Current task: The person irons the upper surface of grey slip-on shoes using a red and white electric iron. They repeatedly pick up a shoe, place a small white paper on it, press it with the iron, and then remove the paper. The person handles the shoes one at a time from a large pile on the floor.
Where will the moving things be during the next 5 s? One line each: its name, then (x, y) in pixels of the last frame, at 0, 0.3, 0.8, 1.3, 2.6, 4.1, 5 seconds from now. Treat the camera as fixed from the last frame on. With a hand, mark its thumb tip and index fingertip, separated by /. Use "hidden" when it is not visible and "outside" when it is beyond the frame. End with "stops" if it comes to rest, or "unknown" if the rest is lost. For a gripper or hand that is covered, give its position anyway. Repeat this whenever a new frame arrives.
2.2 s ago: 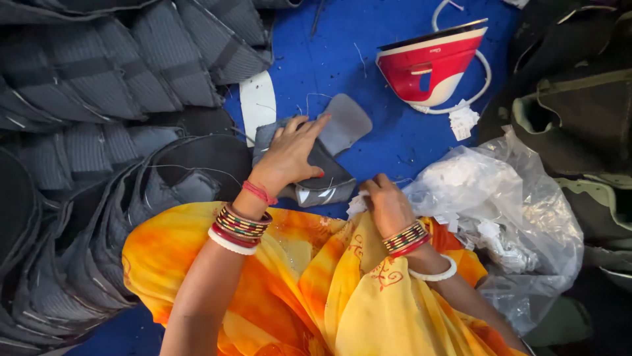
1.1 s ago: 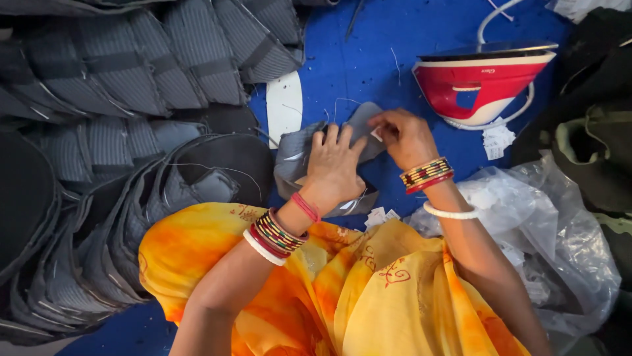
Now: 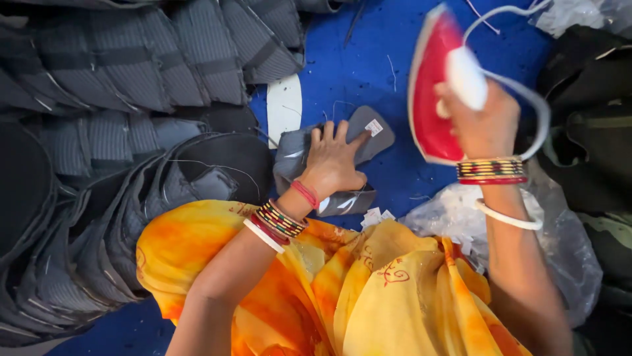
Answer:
red and white electric iron: (446, 87) (402, 124) (383, 127) (372, 118) (466, 57) stops
grey shoe upper: hidden hidden hidden hidden outside (315, 180) (333, 169)
left hand: (359, 179)/(367, 134) (362, 178)/(368, 133) (346, 178)/(326, 124) (335, 202)/(319, 118) outside (320, 100)/(298, 43) (363, 166)/(360, 143)
right hand: (449, 84)/(455, 88) (383, 121)/(413, 117) (365, 115)/(393, 112) (354, 101)/(385, 100) (423, 108)/(449, 103) (323, 186)/(316, 152) (493, 154)/(501, 156)

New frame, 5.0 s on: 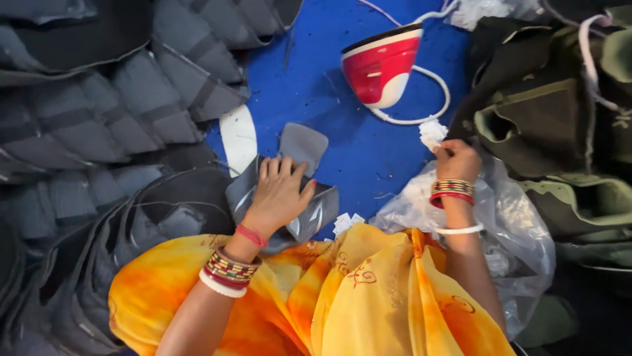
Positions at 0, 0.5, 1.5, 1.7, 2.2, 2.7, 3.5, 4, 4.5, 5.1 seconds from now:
red and white electric iron: (382, 67) (382, 67) (382, 67) (382, 67) (321, 143) (301, 132) (299, 166) (312, 60) (367, 70) (383, 78)
grey shoe upper: (284, 193) (279, 193) (277, 203) (277, 204) (273, 205) (274, 199) (279, 213) (276, 218) hidden hidden
small white paper label: (433, 146) (372, 143) (246, 170) (246, 170) (246, 170) (246, 170) (246, 170) (246, 170) hidden hidden
left hand: (312, 184)/(306, 163) (313, 186)/(301, 164) (312, 187)/(293, 152) (313, 186)/(293, 153) (317, 190)/(291, 155) (316, 204)/(298, 182) (301, 213)/(238, 156) (279, 193)/(248, 147) outside outside
right hand: (436, 148)/(443, 148) (404, 138)/(402, 134) (350, 140)/(369, 131) (371, 106)/(403, 93) (297, 144)/(323, 128) (285, 128)/(314, 118) (289, 165)/(307, 147) (317, 79)/(336, 64) (364, 111)/(382, 104) outside

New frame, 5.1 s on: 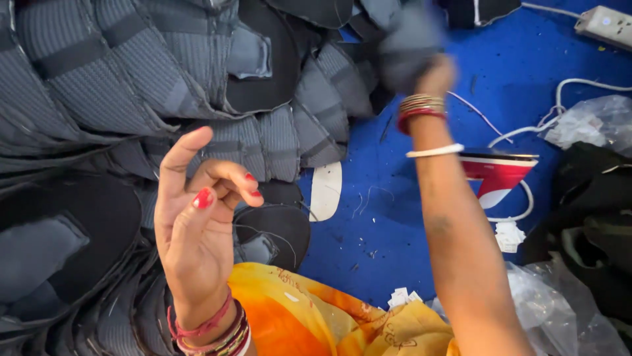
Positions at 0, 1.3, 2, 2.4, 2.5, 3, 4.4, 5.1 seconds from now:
grey shoe upper: (411, 49) (370, 196) (389, 203) (365, 195) (361, 188) (376, 195) (376, 238) (377, 239)
left hand: (207, 192)/(207, 135) (346, 169)/(357, 165) (393, 220)/(379, 153) (331, 177)/(348, 183) (320, 163)/(338, 173) (319, 161)/(345, 173) (386, 245)/(392, 218) (387, 245)/(391, 217)
right hand: (445, 54)/(432, 43) (403, 200)/(403, 203) (355, 242)/(373, 184) (370, 246)/(377, 208) (390, 229)/(390, 204) (392, 227)/(394, 217) (426, 300)/(425, 287) (508, 333)/(513, 330)

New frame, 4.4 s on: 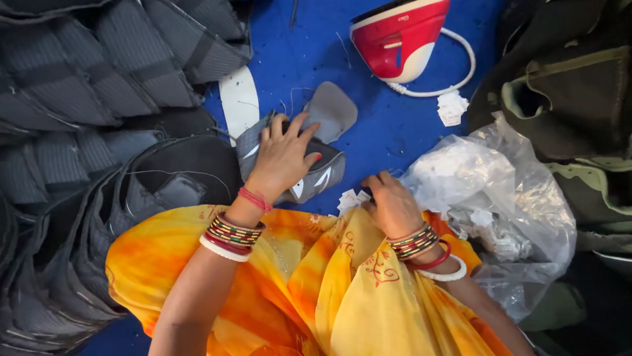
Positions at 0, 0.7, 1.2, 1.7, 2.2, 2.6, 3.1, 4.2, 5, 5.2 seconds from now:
red and white electric iron: (400, 40) (400, 40) (400, 40) (400, 40) (400, 40) (400, 40) (400, 40) (340, 86) (330, 119) (325, 104)
grey shoe upper: (299, 153) (297, 154) (296, 156) (298, 154) (296, 153) (292, 153) (291, 154) (290, 157) (290, 166) (294, 164)
small white paper label: hidden hidden (443, 204) (452, 220) (427, 181) (331, 104) (332, 105) (326, 112) hidden hidden
left hand: (317, 158)/(317, 126) (317, 158)/(315, 125) (316, 159)/(309, 118) (318, 158)/(311, 118) (318, 159)/(310, 121) (324, 158)/(315, 116) (322, 157)/(324, 109) (316, 160)/(295, 123) (302, 174)/(263, 92) (305, 174)/(275, 86)
right hand: (366, 202)/(363, 189) (446, 210)/(450, 206) (461, 205)/(455, 200) (465, 227)/(462, 215) (433, 185)/(426, 176) (334, 111)/(336, 103) (349, 114)/(359, 105) (324, 77)/(356, 73) (312, 115)/(342, 102) (312, 101)/(344, 92)

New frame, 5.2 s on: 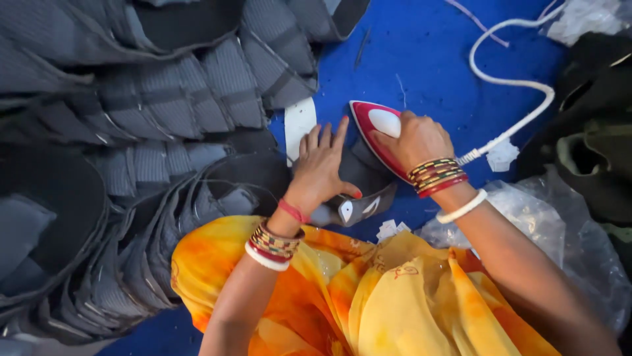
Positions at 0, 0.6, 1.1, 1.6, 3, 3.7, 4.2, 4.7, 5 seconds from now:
red and white electric iron: (389, 136) (445, 44) (451, 58) stops
grey shoe upper: (351, 188) (317, 125) hidden hidden hidden hidden hidden hidden hidden
grey shoe upper: hidden outside outside outside (366, 172) (362, 171) (351, 172) (347, 175) (350, 177)
grey shoe with white logo: hidden hidden hidden hidden (337, 85) (337, 85) (337, 86) (319, 66) (318, 71)
small white paper label: hidden hidden hidden hidden hidden (496, 248) (421, 152) (344, 52) (383, 136)
left hand: (358, 198)/(342, 117) (268, 127)/(258, 75) outside (220, 107)/(226, 57) (374, 178)/(381, 153) (382, 187)/(351, 109) (381, 184)/(346, 130) (373, 180)/(350, 124) (376, 189)/(365, 149)
right hand: (374, 133)/(403, 128) (431, 72)/(444, 56) (386, 111)/(390, 109) outside (467, 193)/(463, 182) (501, 247)/(502, 240) (351, 104)/(354, 103) (355, 53)/(356, 49) (391, 134)/(390, 131)

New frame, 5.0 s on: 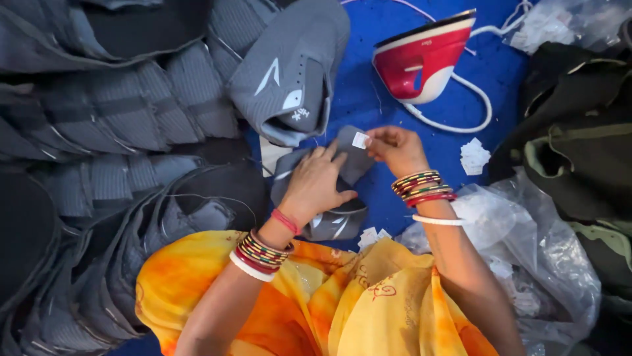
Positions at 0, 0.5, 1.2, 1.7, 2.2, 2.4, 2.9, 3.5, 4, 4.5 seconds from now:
red and white electric iron: (423, 61) (423, 61) (423, 61) (423, 61) (423, 61) (423, 61) (397, 146) (375, 164) (365, 155) (377, 119)
grey shoe upper: (324, 188) (323, 191) (324, 190) (323, 191) (324, 192) (324, 194) (322, 194) (318, 196) (323, 203) (318, 198)
left hand: (353, 196)/(342, 155) (358, 195)/(347, 158) (359, 195)/(351, 158) (359, 194)/(350, 154) (359, 197)/(356, 150) (359, 196)/(357, 151) (357, 198)/(356, 153) (354, 200)/(340, 174) (343, 205)/(319, 147) (347, 203)/(321, 145)
right hand: (369, 139)/(368, 135) (372, 145)/(370, 145) (367, 151)/(363, 143) (367, 145)/(368, 141) (375, 141)/(380, 136) (407, 102)/(436, 96) (380, 135)/(410, 137) (359, 144)/(387, 146) (350, 147)/(377, 146) (365, 97)/(397, 103)

